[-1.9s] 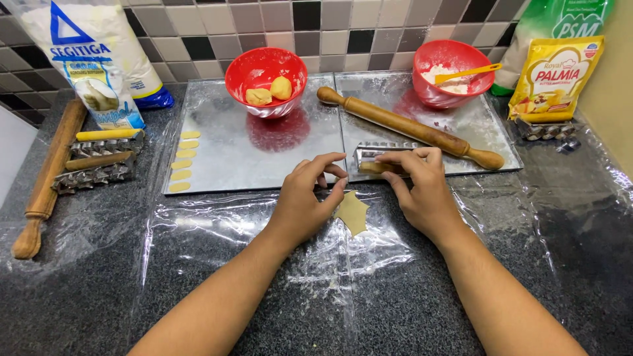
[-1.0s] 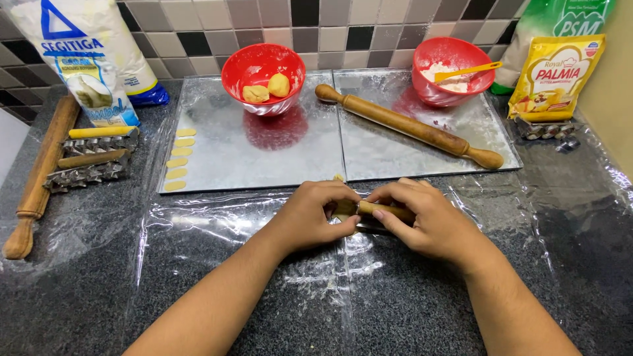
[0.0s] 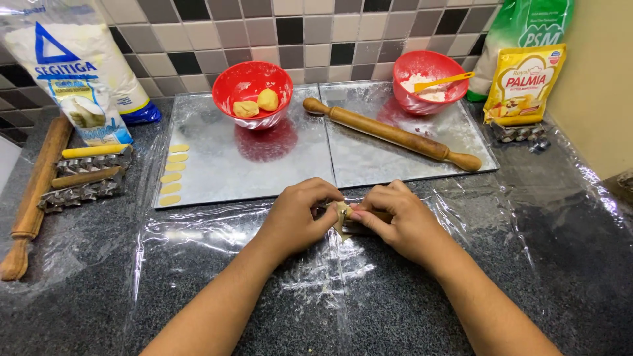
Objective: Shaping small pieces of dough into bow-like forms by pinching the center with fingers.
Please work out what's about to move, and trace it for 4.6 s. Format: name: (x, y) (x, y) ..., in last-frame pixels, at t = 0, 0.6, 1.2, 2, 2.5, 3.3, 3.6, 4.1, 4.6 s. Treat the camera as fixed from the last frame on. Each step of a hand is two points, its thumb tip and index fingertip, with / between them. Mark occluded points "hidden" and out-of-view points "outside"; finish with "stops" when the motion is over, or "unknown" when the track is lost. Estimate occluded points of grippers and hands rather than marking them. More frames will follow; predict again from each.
metal dough cutter with wooden handle: (364, 220) (356, 220) (380, 163) (372, 162) stops
small oval dough piece: hidden hidden hidden hidden hidden (350, 217) (359, 207) (370, 193) (358, 203)
left hand: (335, 207)/(343, 202) (335, 206)/(345, 190) (343, 205)/(354, 194) (345, 213)/(348, 186) (347, 213)/(348, 185) (339, 201)/(347, 183) (345, 225)/(347, 217) (345, 217)/(347, 212) (350, 209)/(351, 198)
right hand: (353, 217)/(359, 218) (353, 215)/(354, 214) (365, 175)/(362, 170) (351, 214)/(352, 211) (349, 216)/(348, 213) (352, 227)/(347, 211) (358, 218)/(353, 196) (368, 194)/(368, 186) (357, 201)/(356, 193)

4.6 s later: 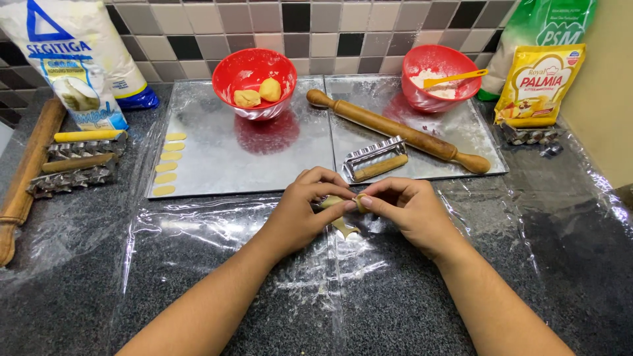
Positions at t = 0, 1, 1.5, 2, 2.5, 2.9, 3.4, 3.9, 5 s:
small oval dough piece: (361, 203) (360, 205) (354, 205) (369, 197) (357, 201) (365, 199) (360, 202) (362, 197) (285, 182)
left hand: (352, 208)/(354, 197) (356, 222)/(356, 205) (354, 218)/(356, 213) (352, 213)/(358, 210) (354, 215)/(355, 209) (348, 206)/(351, 209) (350, 210)/(350, 209) (353, 218)/(344, 208) (281, 180)/(273, 158)

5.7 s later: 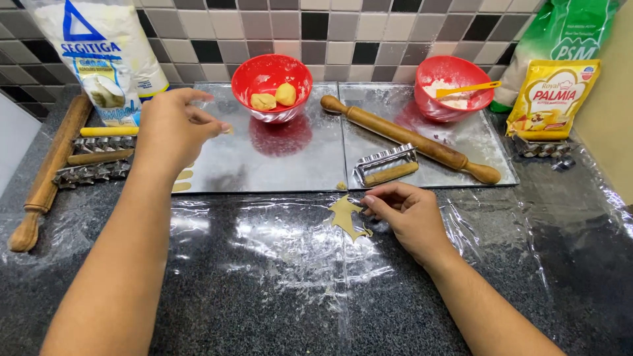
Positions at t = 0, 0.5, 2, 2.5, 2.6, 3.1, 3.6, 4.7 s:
small oval dough piece: (228, 130) (210, 126) (195, 125) stops
left hand: (221, 134)/(216, 105) (196, 125)/(189, 108) (335, 191)/(341, 177) (338, 179)/(336, 177) (338, 178)/(337, 178) (350, 197)/(353, 192) (349, 190)/(353, 176) (350, 193)/(352, 169)
right hand: (365, 199)/(366, 192) (365, 199)/(367, 193) (369, 209)/(367, 202) (371, 226)/(372, 225) (372, 216)/(370, 215) (369, 213)/(365, 192) (357, 184)/(368, 157) (353, 184)/(350, 176)

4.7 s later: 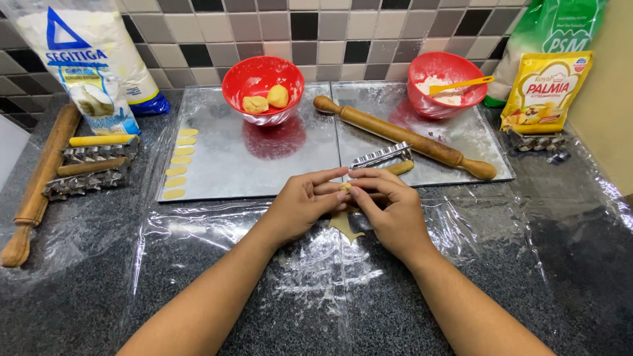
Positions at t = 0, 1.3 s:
left hand: (348, 197)/(350, 172) (344, 194)/(338, 178)

